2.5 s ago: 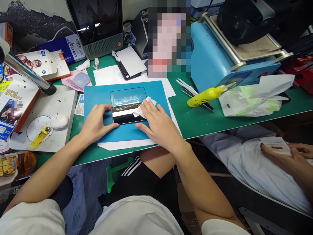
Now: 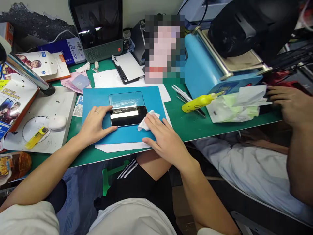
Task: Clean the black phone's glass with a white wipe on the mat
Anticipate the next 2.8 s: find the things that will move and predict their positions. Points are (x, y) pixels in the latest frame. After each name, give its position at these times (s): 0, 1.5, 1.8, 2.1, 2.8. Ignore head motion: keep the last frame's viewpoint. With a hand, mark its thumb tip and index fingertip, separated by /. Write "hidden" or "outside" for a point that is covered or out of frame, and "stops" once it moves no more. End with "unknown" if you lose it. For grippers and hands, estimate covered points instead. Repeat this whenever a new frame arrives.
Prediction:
white wipe: (148, 121) (115, 121) (128, 126) (147, 123) (138, 112)
left hand: (115, 126)/(113, 107) (104, 125)/(111, 111) (113, 125)/(113, 110) (114, 124)/(113, 110) (114, 120)/(111, 111)
right hand: (141, 138)/(142, 116) (106, 141)/(107, 121) (123, 143)/(120, 124) (143, 135)/(139, 118) (122, 131)/(131, 109)

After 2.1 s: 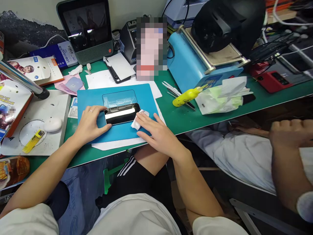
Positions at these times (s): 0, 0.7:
white wipe: (140, 120) (131, 110)
right hand: (138, 132)/(132, 117) (117, 129)/(125, 108)

